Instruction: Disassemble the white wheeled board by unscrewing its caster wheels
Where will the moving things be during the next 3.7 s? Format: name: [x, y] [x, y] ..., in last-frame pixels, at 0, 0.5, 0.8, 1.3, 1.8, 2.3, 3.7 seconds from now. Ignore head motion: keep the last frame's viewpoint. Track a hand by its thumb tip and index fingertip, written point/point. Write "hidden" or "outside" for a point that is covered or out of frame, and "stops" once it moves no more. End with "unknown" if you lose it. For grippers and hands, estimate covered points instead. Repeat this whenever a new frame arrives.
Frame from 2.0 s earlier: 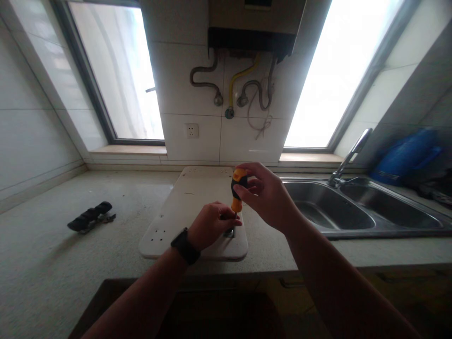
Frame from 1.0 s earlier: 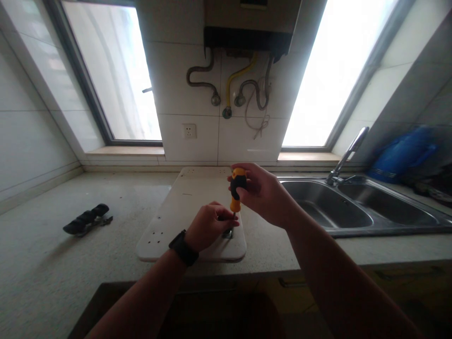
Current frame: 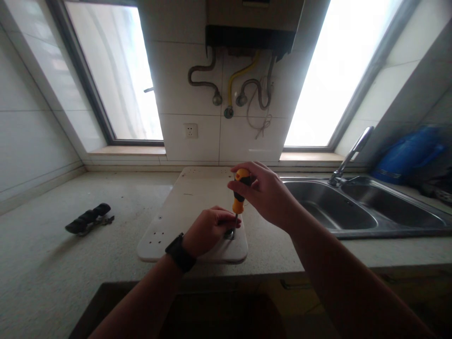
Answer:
left hand: [238, 224]/[244, 225] [240, 224]/[238, 222] [240, 225]/[241, 218] [239, 220]/[242, 220] [242, 221]/[235, 218] [241, 221]/[241, 221] [247, 220]/[237, 220]
right hand: [230, 184]/[231, 173] [238, 186]/[233, 169] [237, 195]/[229, 168] [229, 195]/[230, 173] [230, 193]/[231, 171] [239, 193]/[231, 170] [238, 188]/[235, 169]

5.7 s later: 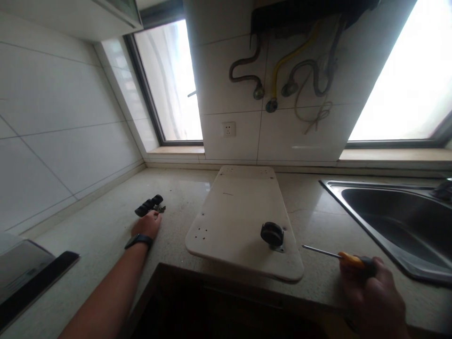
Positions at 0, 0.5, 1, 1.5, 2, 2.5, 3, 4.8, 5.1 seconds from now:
orange and black screwdriver: hidden hidden [347, 265] [346, 266] [346, 270] [344, 274] [304, 230] [380, 248] [271, 198]
white board: [244, 217] [244, 217] [244, 217] [246, 216] [240, 218] [224, 210] [223, 209] [274, 220] [274, 220]
black caster wheel: [272, 234] [272, 234] [272, 234] [270, 234] [257, 236] [207, 227] [194, 223] [221, 229] [221, 229]
left hand: [161, 214]/[159, 215] [163, 218]/[163, 214] [166, 216]/[166, 212] [275, 300]/[286, 280] [253, 279]/[272, 273] [184, 253]/[197, 247] [165, 232]/[176, 227] [223, 232]/[238, 221] [224, 233]/[225, 220]

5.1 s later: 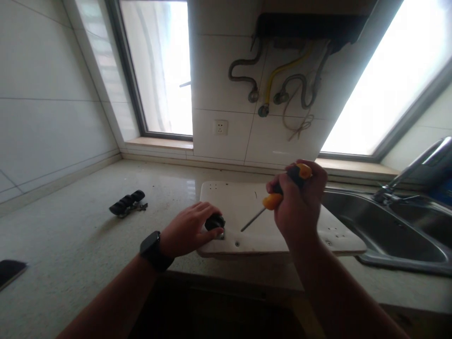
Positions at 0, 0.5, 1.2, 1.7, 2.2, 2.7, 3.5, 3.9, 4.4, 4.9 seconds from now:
orange and black screwdriver: [277, 197] [239, 196] [239, 196] [233, 192] [229, 191] [228, 190] [230, 193] [232, 193] [230, 189] [234, 189]
left hand: [221, 231]/[222, 218] [220, 229]/[218, 220] [220, 229]/[217, 220] [222, 228]/[221, 220] [223, 216]/[225, 219] [226, 214]/[231, 212] [229, 214]/[227, 218] [233, 214]/[224, 217] [230, 210]/[236, 206] [233, 210]/[234, 210]
right hand: [281, 179]/[302, 167] [239, 183]/[252, 169] [237, 182]/[248, 166] [221, 182]/[241, 173] [218, 182]/[231, 172] [224, 186]/[220, 167] [219, 185]/[219, 167] [232, 189]/[221, 167] [228, 185]/[224, 160] [224, 182]/[226, 161]

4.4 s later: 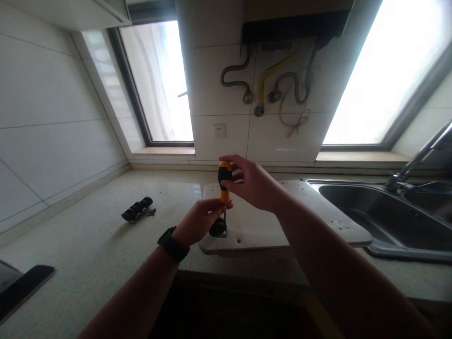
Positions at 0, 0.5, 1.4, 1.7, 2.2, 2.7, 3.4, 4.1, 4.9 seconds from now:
orange and black screwdriver: [225, 188] [228, 188] [225, 187] [225, 188] [226, 187] [226, 188] [227, 186] [243, 178] [271, 195]
left hand: [228, 208]/[234, 205] [231, 208]/[232, 208] [231, 208]/[233, 203] [230, 209]/[234, 210] [234, 209]/[226, 210] [234, 207]/[231, 204] [238, 208]/[222, 208] [227, 198]/[229, 202] [214, 214]/[215, 218]
right hand: [222, 184]/[217, 162] [219, 182]/[220, 163] [220, 185]/[220, 163] [222, 183]/[215, 164] [222, 181]/[219, 163] [224, 182]/[219, 159] [215, 180]/[221, 160] [236, 169]/[243, 148] [288, 184]/[293, 182]

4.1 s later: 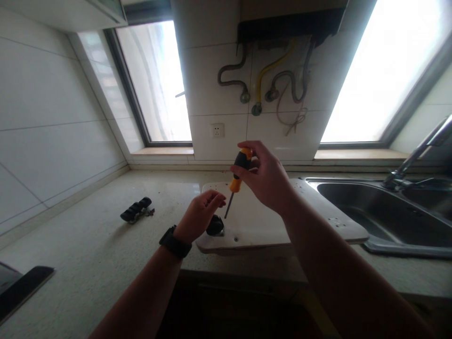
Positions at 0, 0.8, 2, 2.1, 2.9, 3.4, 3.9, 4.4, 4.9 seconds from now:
orange and black screwdriver: [238, 176] [267, 194] [275, 208] [271, 207] [247, 202] [244, 201] [227, 199] [221, 200] [223, 202]
left hand: [224, 196]/[226, 201] [210, 212]/[212, 217] [149, 217]/[149, 217] [154, 218]/[154, 218] [161, 225]/[164, 223] [161, 225]/[164, 223] [163, 225]/[167, 223] [195, 225]/[200, 223] [198, 230]/[202, 231]
right hand: [232, 168]/[238, 147] [283, 182]/[289, 180] [288, 196]/[300, 190] [284, 196]/[298, 187] [251, 197]/[263, 175] [247, 196]/[259, 175] [226, 198]/[229, 174] [212, 190]/[223, 174] [213, 192]/[229, 176]

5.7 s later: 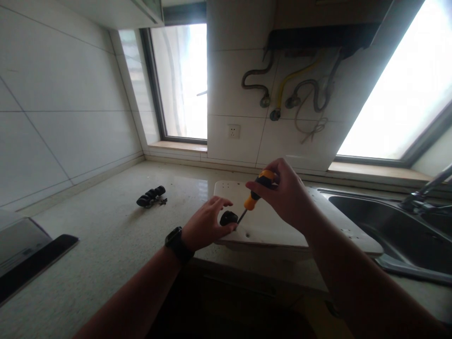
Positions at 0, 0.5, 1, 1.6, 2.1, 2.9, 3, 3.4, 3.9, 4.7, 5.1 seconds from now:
orange and black screwdriver: [254, 196] [251, 195] [240, 191] [242, 191] [243, 190] [246, 191] [244, 190] [243, 189] stops
left hand: [234, 225]/[234, 205] [226, 218]/[240, 208] [241, 212]/[245, 211] [247, 213]/[233, 213] [247, 213]/[235, 213] [243, 212]/[246, 213] [244, 212]/[244, 213] [245, 211]/[236, 214] [247, 213]/[238, 210] [245, 212]/[240, 214] [248, 215]/[235, 214]
right hand: [245, 183]/[265, 175] [240, 184]/[259, 175] [235, 183]/[232, 164] [231, 179]/[235, 172] [229, 181]/[240, 174] [232, 176]/[251, 174] [232, 179]/[245, 172] [234, 184]/[234, 165] [239, 191]/[235, 166] [238, 185]/[235, 162] [232, 183]/[234, 165]

